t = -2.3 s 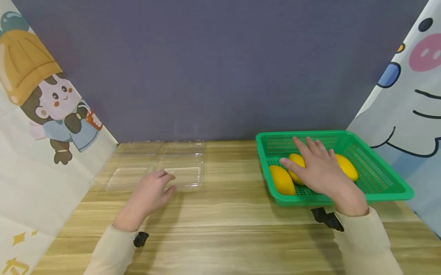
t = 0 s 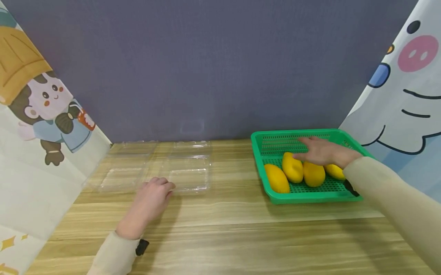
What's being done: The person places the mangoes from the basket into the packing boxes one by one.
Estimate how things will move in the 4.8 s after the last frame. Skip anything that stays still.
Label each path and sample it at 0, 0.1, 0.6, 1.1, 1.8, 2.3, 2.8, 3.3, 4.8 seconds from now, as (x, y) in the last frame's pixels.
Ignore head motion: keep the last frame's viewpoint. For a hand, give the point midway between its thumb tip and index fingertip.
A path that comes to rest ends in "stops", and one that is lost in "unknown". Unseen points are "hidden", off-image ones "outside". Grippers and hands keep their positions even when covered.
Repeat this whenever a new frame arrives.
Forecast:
clear plastic clamshell box: (189, 167) (190, 167) (196, 168) (201, 170) (205, 172) (205, 172) (205, 172) (205, 172) (210, 175)
yellow mango: (314, 173) (314, 173) (314, 173) (314, 173) (314, 173) (313, 174) (314, 175) (315, 170) (307, 159)
left hand: (173, 192) (174, 192) (180, 195) (184, 198) (187, 198) (187, 198) (186, 199) (186, 199) (194, 204)
right hand: (298, 147) (299, 147) (305, 152) (304, 157) (307, 164) (304, 171) (303, 173) (307, 167) (301, 152)

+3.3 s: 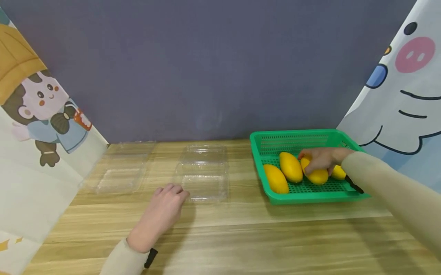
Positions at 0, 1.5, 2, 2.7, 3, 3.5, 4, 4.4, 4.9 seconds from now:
clear plastic clamshell box: (204, 173) (209, 175) (213, 178) (214, 178) (216, 179) stops
yellow mango: (314, 170) (306, 160) (294, 159) (274, 155) (266, 156) (246, 163) (231, 171) (224, 176) (220, 180)
left hand: (184, 200) (193, 205) (198, 209) (199, 208) (202, 209) (203, 209) (205, 210) (198, 206) (193, 201)
right hand: (305, 168) (300, 153) (288, 150) (268, 150) (259, 149) (239, 156) (222, 165) (214, 170) (211, 175)

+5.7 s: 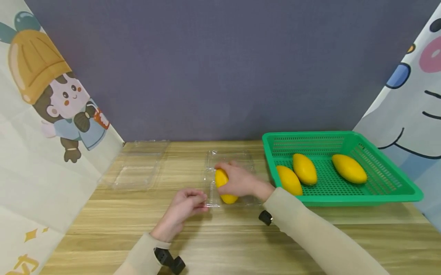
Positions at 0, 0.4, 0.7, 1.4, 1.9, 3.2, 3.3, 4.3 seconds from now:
right hand: (217, 180) (215, 183) (213, 185) (216, 194) (217, 190) (230, 157) (235, 155) (275, 131)

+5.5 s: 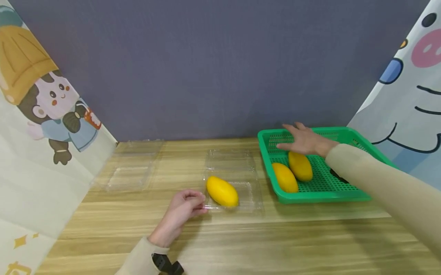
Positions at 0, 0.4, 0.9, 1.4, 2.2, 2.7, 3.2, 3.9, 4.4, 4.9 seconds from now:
yellow mango: (300, 166) (300, 166) (300, 166) (300, 166) (297, 161) (302, 151) (300, 147) (293, 141) (282, 145) (257, 154)
right hand: (283, 135) (287, 139) (291, 148) (295, 155) (294, 155) (300, 143) (301, 142) (293, 138) (283, 141) (255, 150)

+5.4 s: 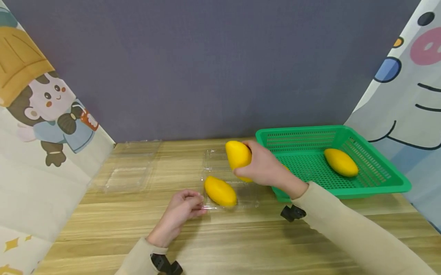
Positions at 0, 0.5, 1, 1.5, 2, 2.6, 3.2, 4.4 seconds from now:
clear plastic clamshell box: (229, 179) (228, 179) (229, 178) (229, 178) (229, 178) (229, 178) (229, 178) (218, 180)
yellow mango: (240, 160) (235, 170) (233, 178) (233, 180) (234, 182) (235, 188) (237, 190) (227, 193)
left hand: (203, 199) (203, 199) (203, 199) (204, 198) (204, 198) (204, 199) (203, 199) (191, 203)
right hand: (241, 158) (237, 171) (237, 177) (235, 178) (236, 179) (236, 187) (235, 181) (244, 165)

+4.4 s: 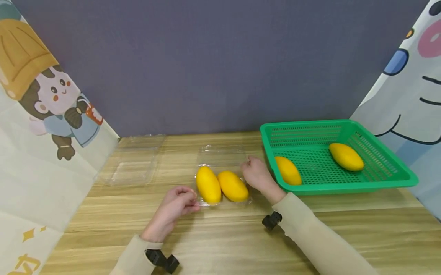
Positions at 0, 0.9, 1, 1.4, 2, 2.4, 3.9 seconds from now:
clear plastic clamshell box: (223, 174) (221, 172) (221, 171) (222, 170) (222, 170) (221, 171) (219, 182)
left hand: (197, 197) (195, 196) (195, 196) (197, 195) (198, 196) (196, 195) (190, 183)

